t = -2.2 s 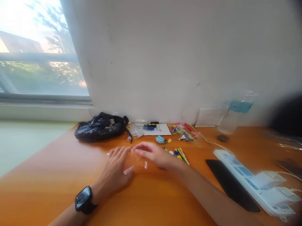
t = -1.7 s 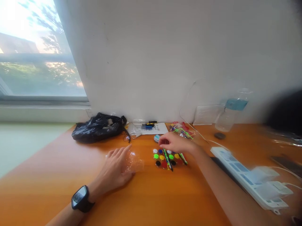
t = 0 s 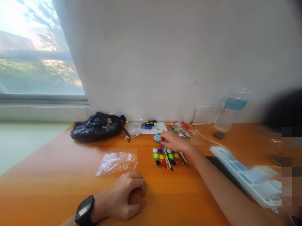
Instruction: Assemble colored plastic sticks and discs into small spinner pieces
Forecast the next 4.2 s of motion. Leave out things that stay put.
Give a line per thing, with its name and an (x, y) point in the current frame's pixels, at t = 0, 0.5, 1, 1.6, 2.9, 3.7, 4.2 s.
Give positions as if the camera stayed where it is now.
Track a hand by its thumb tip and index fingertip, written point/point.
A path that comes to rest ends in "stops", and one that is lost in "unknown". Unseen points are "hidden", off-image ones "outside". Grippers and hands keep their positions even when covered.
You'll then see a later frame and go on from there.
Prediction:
blue plastic arrow stick: (163, 143) (167, 121) (160, 139) (160, 137) (157, 158) (147, 163) (147, 171)
blue plastic disc: (160, 151) (160, 151) (160, 151) hidden (151, 167) (149, 164) (152, 168)
left hand: (137, 205)/(140, 200) (136, 199)/(129, 196) (142, 205)/(128, 196) (142, 191)/(141, 191) (157, 174)/(154, 165) (156, 168)/(155, 163) (154, 171)/(155, 167)
right hand: (162, 142)/(162, 143) (167, 122)/(167, 125) (157, 144)/(160, 143) (155, 141)/(158, 141) (163, 161)/(160, 162) (158, 169)/(155, 168) (162, 171)/(154, 167)

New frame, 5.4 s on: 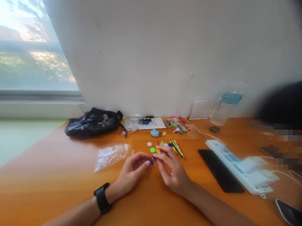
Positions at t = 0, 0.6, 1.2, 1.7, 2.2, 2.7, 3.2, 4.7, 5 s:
clear plastic bag: (112, 156) (112, 156) (112, 156) (112, 156) (112, 156) (106, 155) (113, 157) (138, 172) (143, 164)
blue plastic arrow stick: (151, 169) (147, 158) (146, 163) (148, 161) (154, 150) (151, 148) (148, 151) (140, 174) (143, 169)
blue plastic disc: (151, 162) (147, 158) (145, 163) (148, 161) (154, 150) (152, 147) (150, 151) (140, 173) (142, 168)
left hand: (151, 163)/(153, 160) (148, 159)/(147, 157) (146, 160)/(145, 164) (147, 161)/(146, 161) (137, 165)/(143, 154) (126, 155)/(132, 136) (136, 157)/(137, 139) (141, 172)/(149, 153) (141, 165)/(146, 146)
right hand: (161, 162)/(154, 156) (163, 155)/(169, 179) (165, 153)/(163, 169) (153, 162)/(152, 158) (156, 159)/(155, 160) (160, 154)/(158, 155) (159, 156)/(157, 157) (155, 178)/(144, 178) (156, 173)/(148, 172)

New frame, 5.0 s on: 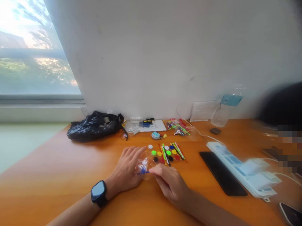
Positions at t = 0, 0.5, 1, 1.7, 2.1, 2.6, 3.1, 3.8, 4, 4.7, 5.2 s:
clear plastic bag: (144, 166) (146, 156) (144, 152) (150, 163) (149, 160) (137, 159) (134, 156) (119, 152) stops
blue plastic arrow stick: (144, 171) (145, 168) (144, 160) (147, 159) (146, 163) (129, 162) (124, 161) (111, 158) (114, 158) stops
blue plastic disc: (143, 171) (144, 167) (143, 160) (143, 161) (142, 164) (126, 161) (121, 160) (118, 159) stops
left hand: (143, 168)/(147, 148) (138, 158)/(136, 142) (141, 157)/(135, 139) (146, 167)/(145, 161) (145, 169)/(145, 166) (133, 150)/(129, 157) (126, 143)/(124, 137) (143, 173)/(142, 168) (146, 175)/(149, 168) (148, 177)/(155, 162) (148, 176)/(155, 161)
right hand: (157, 176)/(149, 175) (157, 179)/(146, 175) (160, 172)/(151, 169) (166, 166)/(160, 159) (161, 172)/(159, 159) (166, 157)/(163, 150) (166, 151)/(164, 152) (167, 157)/(163, 161) (166, 155)/(161, 155) (166, 151)/(163, 154) (166, 151)/(164, 155)

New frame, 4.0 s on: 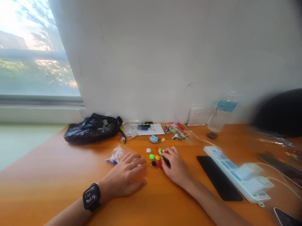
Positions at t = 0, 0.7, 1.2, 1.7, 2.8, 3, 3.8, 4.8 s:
green plastic arrow stick: (160, 153) (161, 154) (161, 154) (161, 154) (160, 153) (159, 154) (153, 158) (149, 172)
green plastic disc: (151, 156) (151, 156) (151, 156) (151, 156) (151, 156) (151, 156) (143, 168) (148, 176)
left hand: (144, 179)/(147, 172) (146, 182)/(153, 166) (146, 180)/(153, 165) (145, 180)/(153, 166) (143, 173)/(146, 166) (132, 163)/(140, 159) (141, 170)/(144, 168) (142, 173)/(145, 176)
right hand: (164, 159)/(160, 159) (164, 155)/(161, 158) (164, 155)/(162, 159) (165, 152)/(163, 155) (165, 154)/(162, 156) (164, 155)/(160, 157) (161, 159)/(155, 156) (152, 172)/(150, 175)

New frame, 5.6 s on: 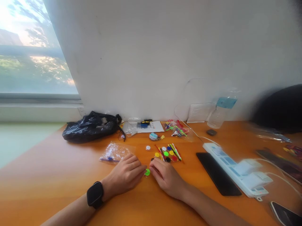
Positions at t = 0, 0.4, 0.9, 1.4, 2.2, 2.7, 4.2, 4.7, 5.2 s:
green plastic arrow stick: (148, 168) (148, 168) (148, 168) (148, 169) (149, 172) (148, 173) (146, 174) (147, 172) (148, 176)
left hand: (143, 170)/(142, 175) (144, 172)/(145, 174) (145, 172)/(146, 172) (146, 173)/(145, 176) (146, 173)/(146, 177) (147, 176)/(145, 180) (130, 149)/(132, 147) (130, 150)/(131, 146) (128, 150)/(129, 146)
right hand: (152, 168)/(152, 175) (151, 169)/(152, 176) (153, 168)/(152, 174) (153, 171)/(155, 175) (153, 170)/(154, 174) (153, 171)/(155, 175) (156, 171)/(151, 168) (160, 161)/(154, 161) (169, 150)/(179, 172)

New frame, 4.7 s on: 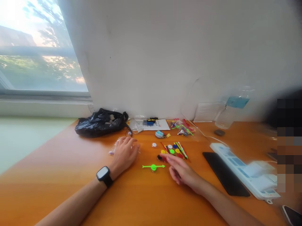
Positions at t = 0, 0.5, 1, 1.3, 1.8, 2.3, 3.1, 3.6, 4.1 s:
green plastic arrow stick: (154, 167) (155, 171) (156, 171) (156, 171) (156, 171) (156, 171) (156, 171) (157, 175) (159, 174)
red plastic arrow stick: (165, 149) (165, 149) (165, 149) (165, 149) (165, 150) (165, 150) (167, 152) (168, 157) (160, 162)
left hand: (137, 146)/(138, 143) (135, 146)/(136, 142) (142, 152)/(148, 148) (141, 151)/(148, 148) (141, 151)/(148, 148) (142, 151)/(148, 148) (141, 151)/(148, 149) (148, 168)/(159, 164) (150, 164)/(150, 166)
right hand: (166, 158)/(160, 157) (176, 147)/(185, 169) (172, 157)/(171, 157) (173, 159)/(169, 155) (172, 158)/(170, 159) (171, 157)/(172, 160) (174, 153)/(174, 157) (168, 167)/(169, 172) (170, 162)/(167, 163)

